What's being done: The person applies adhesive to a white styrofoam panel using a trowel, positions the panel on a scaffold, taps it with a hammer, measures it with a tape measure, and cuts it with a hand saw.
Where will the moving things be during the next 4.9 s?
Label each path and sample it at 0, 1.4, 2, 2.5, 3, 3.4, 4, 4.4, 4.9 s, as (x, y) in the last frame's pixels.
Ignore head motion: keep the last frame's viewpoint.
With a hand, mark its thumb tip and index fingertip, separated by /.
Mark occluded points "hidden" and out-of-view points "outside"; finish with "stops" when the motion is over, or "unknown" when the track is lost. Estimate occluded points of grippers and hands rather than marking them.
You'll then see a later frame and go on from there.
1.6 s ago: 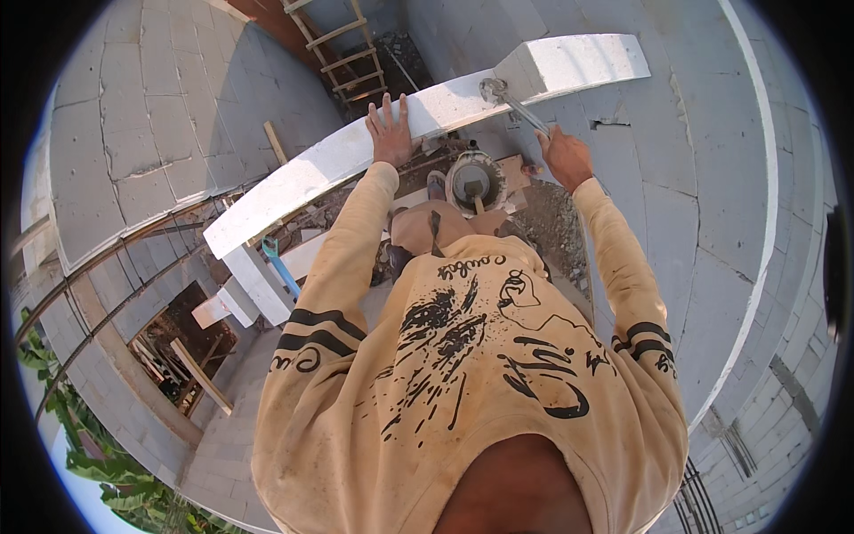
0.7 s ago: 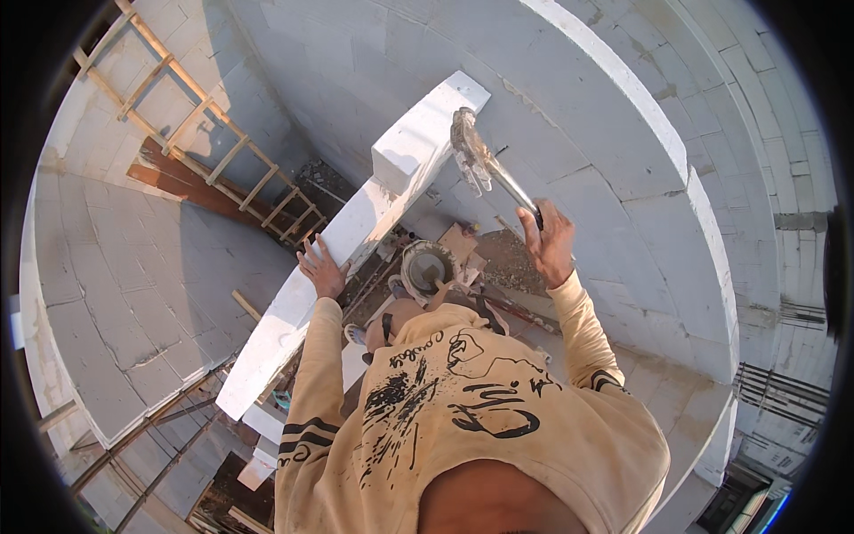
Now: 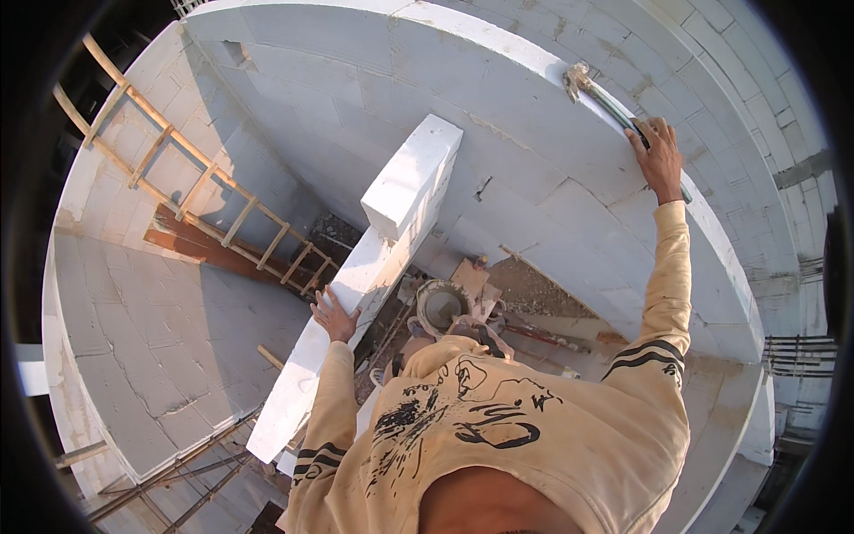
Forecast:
mortar-stained bucket: (442, 307) (442, 307) (442, 307) (442, 307) (442, 307) (443, 309) (452, 306) (446, 325) (417, 346)
wooden-handled trowel: (452, 315) (452, 315) (452, 315) (452, 315) (454, 314) (452, 317) (458, 315) (461, 333) (435, 320)
left hand: (360, 310)/(325, 284) (382, 429)/(382, 428) (356, 454)/(359, 453) (387, 356)/(386, 357) (416, 325)/(403, 319) (419, 326)/(412, 325) (436, 327)/(436, 323) (429, 355)/(429, 349) (401, 389)/(400, 374)
right hand: (628, 132)/(635, 119) (471, 263)/(475, 265) (404, 375)/(406, 370) (468, 340)/(475, 336) (453, 327)/(457, 318) (456, 328)/(458, 323) (464, 330)/(467, 320) (480, 353)/(478, 345) (495, 325)/(486, 313)

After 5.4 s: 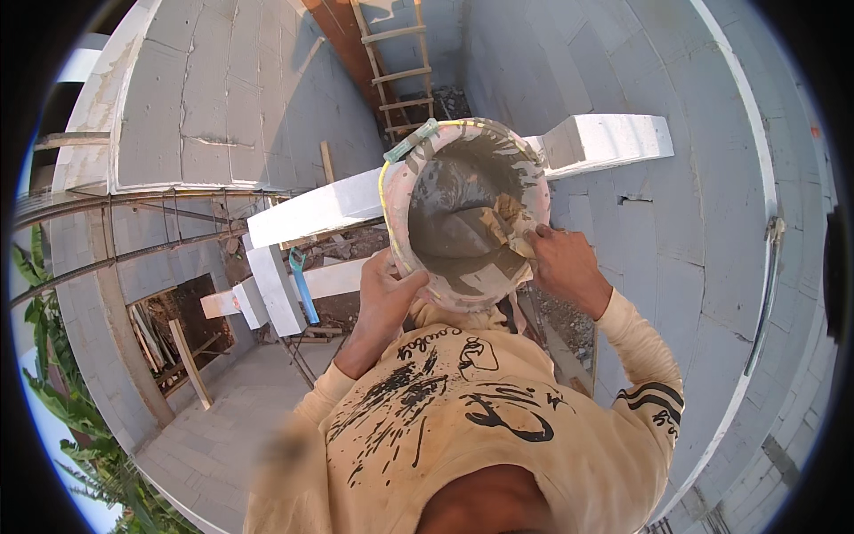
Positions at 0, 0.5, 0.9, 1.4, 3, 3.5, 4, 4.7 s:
mortar-stained bucket: (464, 214) (390, 254) (382, 263) (375, 254) (367, 258) (357, 258) (349, 271) (343, 276)
wooden-handled trowel: (510, 226) (431, 189) (428, 241) (450, 194) (394, 221) (396, 231) (420, 168) (412, 170)
left hand: (426, 275)/(430, 258) (396, 311)/(394, 300) (390, 323)/(382, 311) (382, 300)/(373, 297) (385, 298)/(378, 297) (373, 295)/(368, 294) (363, 306)/(359, 309) (358, 312)/(354, 315)
right hand: (539, 264)/(538, 246) (477, 190)/(471, 182) (488, 221)/(471, 206) (512, 197)/(503, 177) (449, 216)/(434, 203) (446, 227)/(434, 213) (467, 183)/(458, 163) (455, 183)/(442, 165)

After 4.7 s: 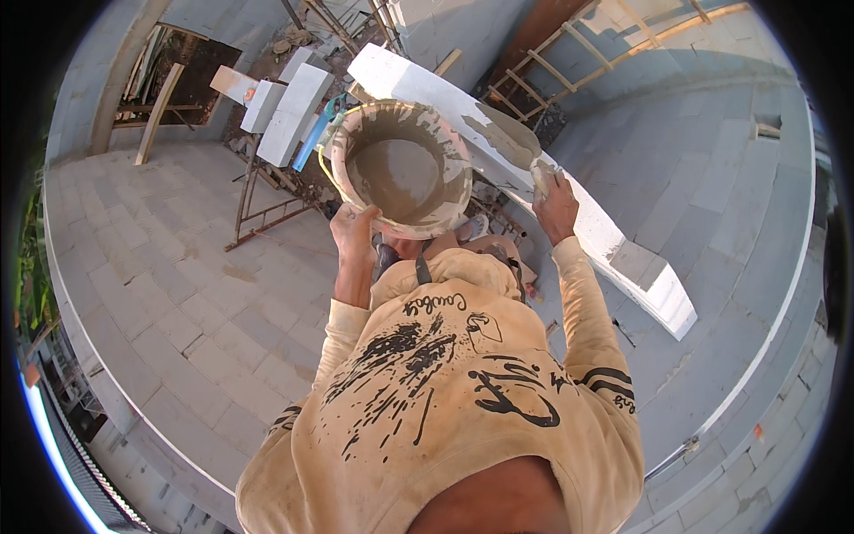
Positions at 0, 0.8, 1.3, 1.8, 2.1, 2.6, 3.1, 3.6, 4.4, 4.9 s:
mortar-stained bucket: (400, 170) (414, 162) (419, 161) (423, 162) (424, 162) (432, 164) (429, 163) (430, 164) (438, 163) (428, 163)
wooden-handled trowel: (523, 150) (559, 193) (535, 175) (459, 172) (534, 205) (597, 247) (605, 245) (461, 169) (603, 249) (599, 241)
left hand: (375, 208)/(367, 207) (383, 200)/(379, 191) (390, 201)/(384, 193) (388, 201)/(383, 191) (385, 199)/(378, 191) (384, 195)/(379, 187) (383, 197)/(377, 189) (391, 198)/(386, 186) (390, 190)/(384, 181) (384, 195)/(380, 188)
right hand: (539, 192)/(545, 171) (571, 238)/(574, 214) (551, 219)/(556, 197) (490, 212)/(492, 196) (552, 252)/(558, 233) (592, 280)/(601, 265) (593, 283)/(605, 269) (481, 220)/(485, 194) (589, 287)/(601, 272) (586, 279)/(599, 265)

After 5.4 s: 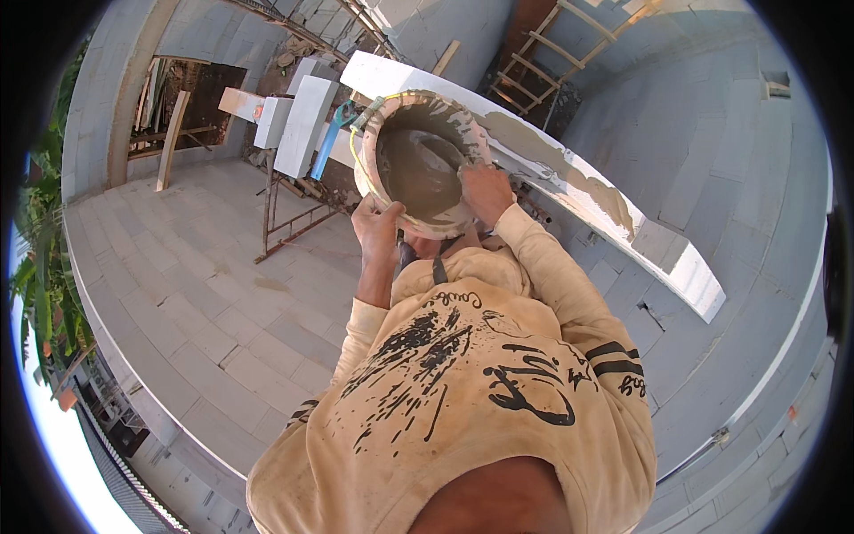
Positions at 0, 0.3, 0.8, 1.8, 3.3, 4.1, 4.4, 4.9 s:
mortar-stained bucket: (424, 164) (404, 162) (379, 166) (394, 157) (393, 165) (415, 153) (436, 143) (487, 151)
wooden-handled trowel: (451, 156) (456, 155) (472, 115) (422, 155) (456, 162) (446, 169) (481, 172) (605, 237)
left hand: (398, 207)/(394, 198) (382, 206)/(377, 200) (363, 207)/(358, 202) (374, 201)/(368, 197) (358, 204)/(351, 188) (381, 203)/(375, 191) (389, 193)/(384, 181) (423, 180)/(421, 162)
right hand: (473, 196)/(472, 175) (497, 191)/(495, 170) (500, 158)/(500, 131) (456, 189)/(455, 169) (497, 197)/(498, 173) (487, 199)/(490, 184) (510, 224)/(520, 205) (592, 289)/(607, 280)

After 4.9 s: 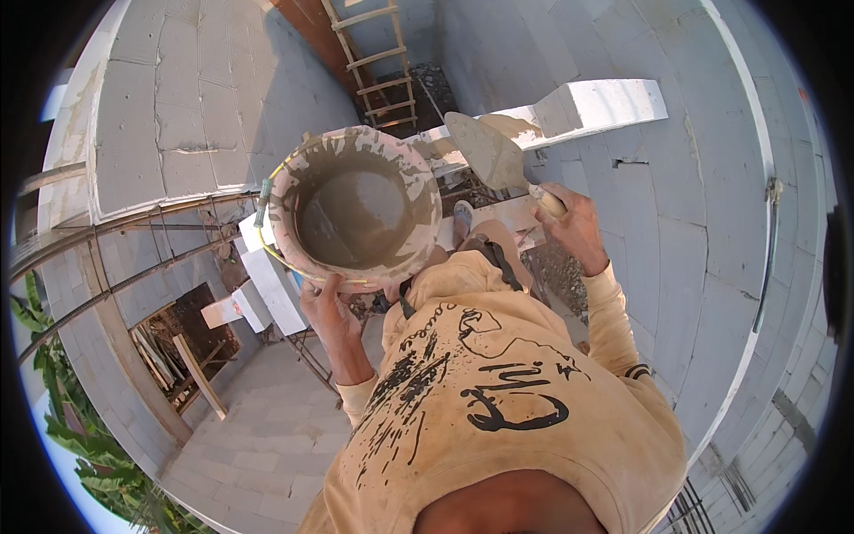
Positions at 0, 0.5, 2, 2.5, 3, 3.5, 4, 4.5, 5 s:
mortar-stained bucket: (354, 210) (360, 217) (427, 195) (529, 203) (553, 234) (516, 231) (509, 227) (506, 226) hidden
wooden-handled trowel: (502, 163) (585, 152) (481, 209) (556, 259) (551, 282) (518, 245) (514, 237) hidden hidden
left hand: (335, 272)/(324, 263) (341, 280)/(329, 269) (399, 265)/(395, 251) (497, 263)/(495, 235) (534, 283)/(529, 262) (409, 261)/(399, 248) (386, 285)/(380, 282) (349, 301)/(347, 301) (318, 322)/(324, 321)
right hand: (536, 209)/(541, 189) (612, 167)/(605, 176) (518, 233)/(512, 195) (542, 182)/(553, 160) (598, 238)/(589, 236) (535, 236)/(529, 241) (515, 228)/(515, 232) (475, 189)/(475, 189) (314, 259)/(320, 258)

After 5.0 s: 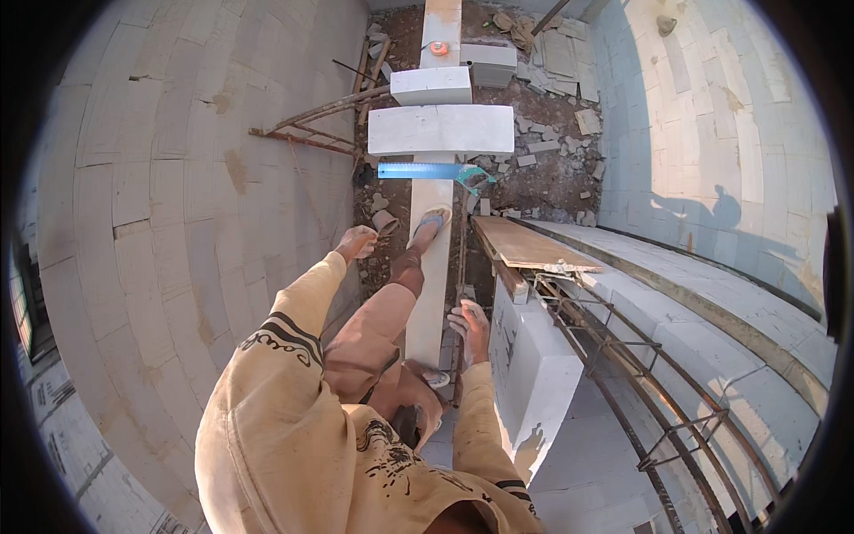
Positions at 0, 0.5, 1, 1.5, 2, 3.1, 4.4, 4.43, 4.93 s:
long white block panel: (440, 131) (440, 131) (442, 137) (440, 132) (440, 125) (391, 311) outside outside outside
left hand: (377, 234)/(376, 235) (363, 153)/(354, 161) (367, 141)/(365, 150) (363, 121)/(358, 139) (390, 144)/(408, 113) (292, 282)/(366, 252) (512, 500)/(546, 524) stops
right hand: (469, 304)/(466, 299) (523, 143)/(530, 148) (520, 140)/(523, 145) (521, 112)/(527, 114) (483, 137)/(468, 111) (450, 380)/(471, 336) outside stops

